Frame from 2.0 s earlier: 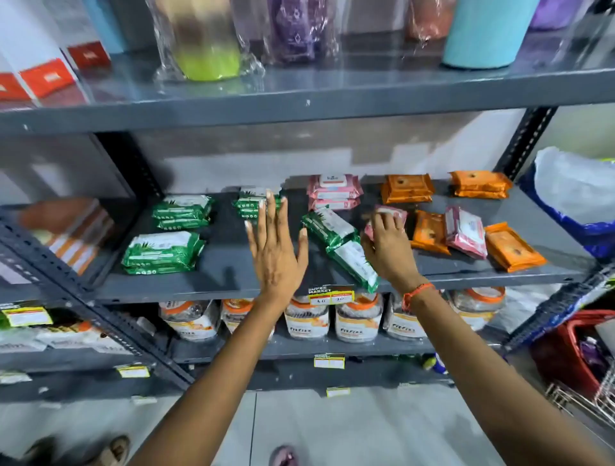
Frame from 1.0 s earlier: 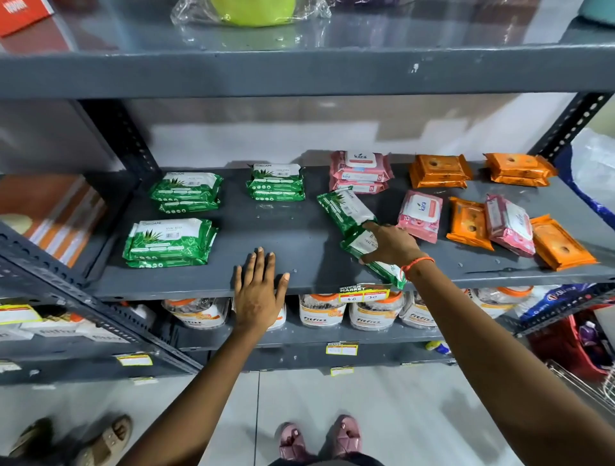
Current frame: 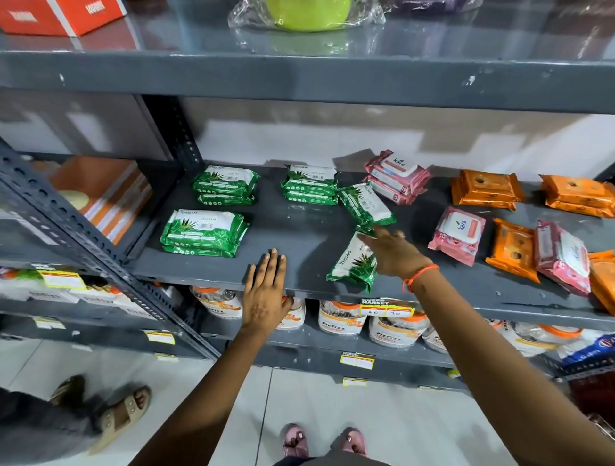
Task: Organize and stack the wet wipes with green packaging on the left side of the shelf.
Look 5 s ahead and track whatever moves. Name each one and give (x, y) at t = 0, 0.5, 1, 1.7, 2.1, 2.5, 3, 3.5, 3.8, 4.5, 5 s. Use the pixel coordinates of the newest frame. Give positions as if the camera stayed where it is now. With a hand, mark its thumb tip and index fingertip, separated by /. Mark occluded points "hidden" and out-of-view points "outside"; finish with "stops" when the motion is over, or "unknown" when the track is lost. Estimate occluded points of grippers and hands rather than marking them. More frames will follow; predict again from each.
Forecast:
green wet wipes pack: (354, 261) (331, 260) (294, 246) (296, 253) (296, 253) (296, 253) (296, 253) (296, 253) (296, 253) (299, 257) (310, 256)
green wet wipes pack: (366, 206) (366, 206) (366, 206) (359, 201) (360, 207) (362, 213) (307, 234) (302, 234) (300, 238) (304, 237) (311, 236)
left hand: (292, 302)/(279, 259) (286, 300)/(270, 260) (276, 298)/(261, 265) (281, 297)/(260, 263) (281, 296)/(260, 263) (282, 297)/(260, 263) (285, 296)/(260, 261) (271, 293)/(260, 263) (281, 296)/(260, 264) (287, 229)/(273, 233) (295, 230)/(274, 216)
right hand: (383, 259)/(364, 238) (330, 276)/(325, 235) (290, 261)/(285, 233) (355, 223)/(362, 202) (357, 230)/(371, 206) (354, 232)/(381, 208) (316, 257)/(326, 221) (304, 246)/(309, 217) (309, 249)/(306, 218) (323, 232)/(344, 225) (347, 225)/(362, 217)

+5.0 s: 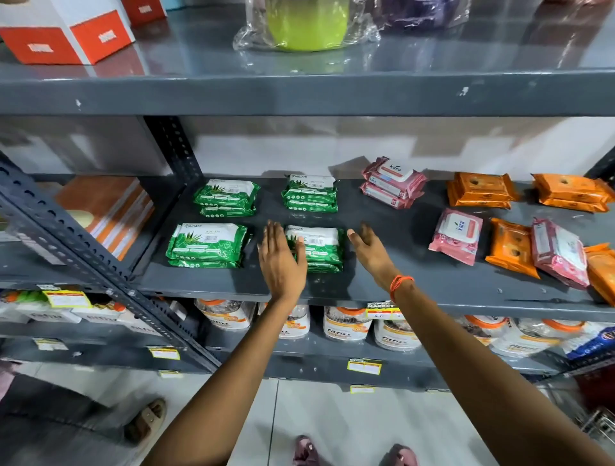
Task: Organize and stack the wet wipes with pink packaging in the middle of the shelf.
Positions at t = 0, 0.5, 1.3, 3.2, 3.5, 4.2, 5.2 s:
pink wet wipes pack: (456, 235) (467, 230) (432, 255) (452, 262) (452, 262) (452, 262) (426, 266)
pink wet wipes pack: (559, 252) (559, 252) (559, 252) hidden (411, 227) (409, 241) (409, 240)
left hand: (299, 238)/(277, 226) (393, 267)/(377, 248) (398, 286)/(362, 264) (400, 292)/(359, 265) (396, 290)/(358, 266) (433, 273)/(384, 243) (392, 244)/(374, 227)
right hand: (348, 231)/(363, 222) (442, 244)/(450, 221) (409, 272)/(409, 234) unknown

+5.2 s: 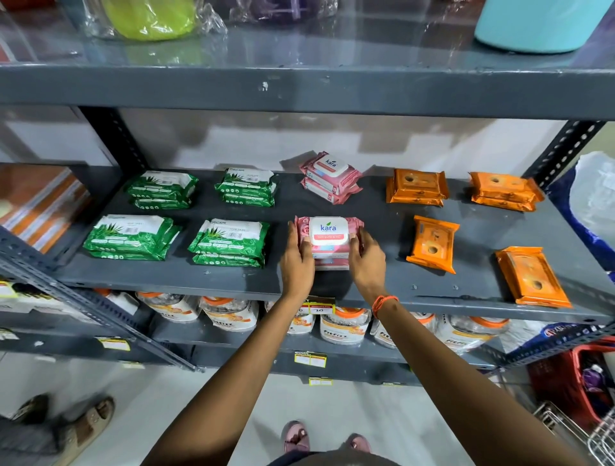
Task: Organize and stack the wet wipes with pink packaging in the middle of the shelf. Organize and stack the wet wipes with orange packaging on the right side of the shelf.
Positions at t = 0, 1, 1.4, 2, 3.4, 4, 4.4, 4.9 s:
orange wet wipes pack: (433, 244) (433, 244) (481, 240) (498, 246) (525, 258) (516, 268) stops
orange wet wipes pack: (531, 277) (531, 277) (531, 277) (531, 277) (531, 277) (537, 276) (516, 258) (434, 245)
left hand: (307, 239)/(293, 222) (300, 231)/(290, 218) (359, 229)/(345, 208) (426, 266)/(406, 251) (402, 262)/(398, 250) (400, 277)/(393, 257) (420, 287)/(384, 266) (400, 301)/(375, 276)
right hand: (352, 236)/(356, 229) (359, 228)/(369, 222) (422, 226)/(426, 217) (444, 245)/(449, 223) (457, 255)/(466, 270) (496, 265)/(510, 249) (495, 267)/(522, 249) (430, 270)/(442, 220)

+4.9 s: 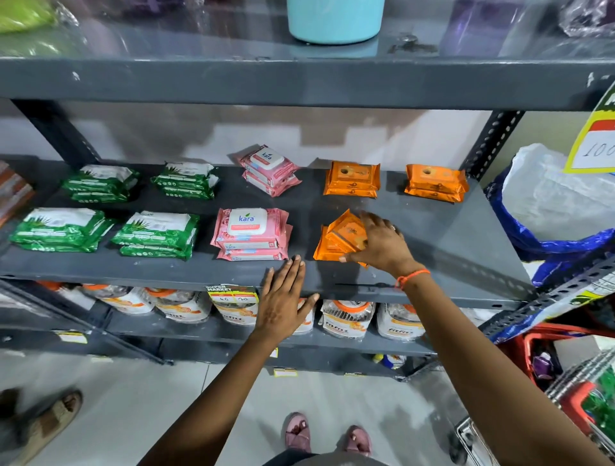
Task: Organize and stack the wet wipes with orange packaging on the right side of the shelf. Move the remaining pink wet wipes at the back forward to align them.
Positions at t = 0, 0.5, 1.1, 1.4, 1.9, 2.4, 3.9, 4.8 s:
orange wet wipes pack: (332, 248) (332, 248) (332, 248) (332, 248) (353, 253) (361, 252) stops
left hand: (314, 289)/(299, 265) (313, 290)/(298, 264) (314, 293)/(300, 267) (318, 291)/(302, 264) (327, 232)/(329, 233) (334, 233)/(331, 232) (131, 222)/(119, 221) (216, 165)/(206, 159)
right hand: (345, 258)/(361, 210) (349, 228)/(373, 219) (346, 259)/(342, 225) (345, 259)/(344, 220) (372, 233)/(375, 232) (383, 232)/(384, 227) (182, 225)/(200, 217) (257, 174)/(272, 171)

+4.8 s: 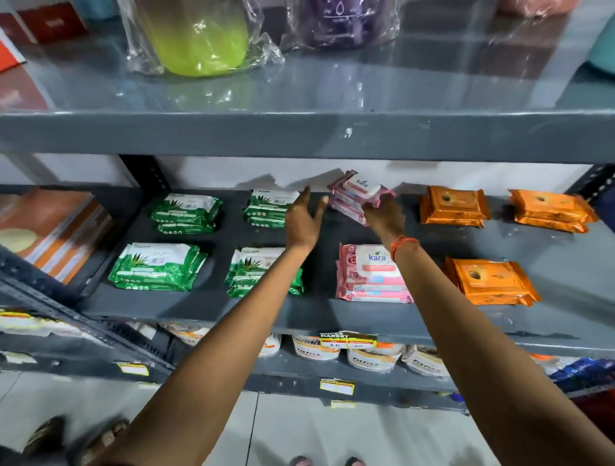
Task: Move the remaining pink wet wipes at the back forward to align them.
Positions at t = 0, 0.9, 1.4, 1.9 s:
left hand: (327, 198)/(309, 191) (335, 185)/(338, 201) (338, 196)/(340, 213) (340, 205)/(339, 214)
right hand: (360, 205)/(369, 200) (374, 197)/(384, 202) (376, 214)/(379, 224) (383, 198)/(381, 199)

